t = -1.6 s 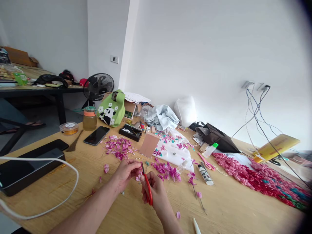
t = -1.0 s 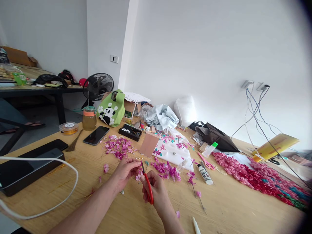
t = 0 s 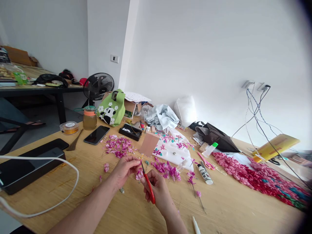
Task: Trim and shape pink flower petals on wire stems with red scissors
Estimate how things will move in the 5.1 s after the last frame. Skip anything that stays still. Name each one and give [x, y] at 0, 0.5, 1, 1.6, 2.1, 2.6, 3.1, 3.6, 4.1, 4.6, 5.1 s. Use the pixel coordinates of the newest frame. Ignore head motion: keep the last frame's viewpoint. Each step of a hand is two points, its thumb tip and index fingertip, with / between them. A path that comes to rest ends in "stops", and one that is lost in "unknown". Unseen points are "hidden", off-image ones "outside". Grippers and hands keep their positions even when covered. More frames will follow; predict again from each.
left hand: [142, 162]/[140, 164] [142, 161]/[140, 164] [142, 162]/[140, 165] [142, 161]/[140, 165] [142, 161]/[140, 164] [142, 161]/[139, 163] [142, 161]/[140, 164] [142, 160]/[140, 161] [141, 159]/[140, 158] stops
right hand: [139, 177]/[146, 182] [139, 177]/[146, 183] [139, 178]/[147, 183] [140, 178]/[147, 183] [140, 178]/[147, 183] [140, 178]/[148, 183] [142, 179]/[149, 184] [150, 175]/[152, 185] [143, 175]/[147, 182] [141, 177]/[147, 183] [144, 178]/[149, 183]

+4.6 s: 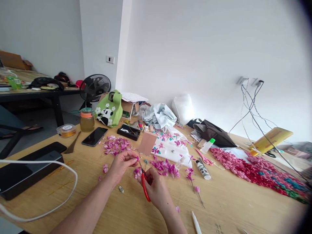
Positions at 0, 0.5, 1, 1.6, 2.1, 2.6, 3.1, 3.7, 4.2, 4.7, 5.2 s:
right hand: [139, 176]/[146, 181] [143, 177]/[148, 181] [142, 177]/[148, 182] [145, 178]/[147, 181] [145, 177]/[147, 180] [146, 178]/[147, 181] [146, 178]/[147, 181] [146, 179]/[147, 182] [143, 179]/[147, 183] [140, 177]/[148, 183] [143, 178]/[147, 183]

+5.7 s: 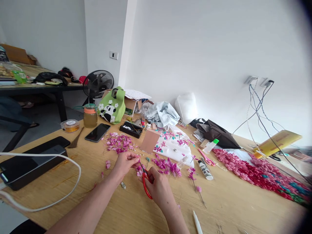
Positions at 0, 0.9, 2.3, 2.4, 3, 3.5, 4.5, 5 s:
red-handled scissors: [145, 179] [145, 179] [145, 179] [146, 179] [153, 175] [153, 172] stops
pink petal on wire stem: [139, 158] [139, 158] [139, 159] [139, 159] [140, 160] [146, 166] stops
left hand: [141, 159]/[139, 159] [142, 159]/[139, 159] [141, 159]/[140, 159] [142, 160]/[140, 159] [143, 161]/[141, 160] [148, 163]/[145, 163] [148, 163]/[147, 168] [148, 162]/[147, 168]
right hand: [144, 176]/[149, 181] [145, 176]/[150, 181] [146, 177]/[151, 181] [146, 177]/[151, 181] [146, 169]/[152, 174] [150, 169]/[150, 170] [145, 170]/[151, 169] [149, 167]/[152, 170]

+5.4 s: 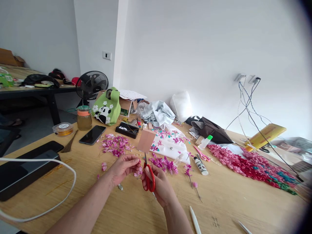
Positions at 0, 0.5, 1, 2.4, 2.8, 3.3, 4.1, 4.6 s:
red-handled scissors: [148, 173] [149, 172] [148, 174] [144, 180] stops
left hand: [141, 160]/[140, 164] [140, 159]/[139, 161] [137, 158]/[136, 158] stops
right hand: [146, 166]/[145, 173] [148, 165]/[147, 172] [147, 166]/[146, 174] [139, 177]/[141, 181] [138, 177]/[141, 181] [139, 176]/[142, 181] stops

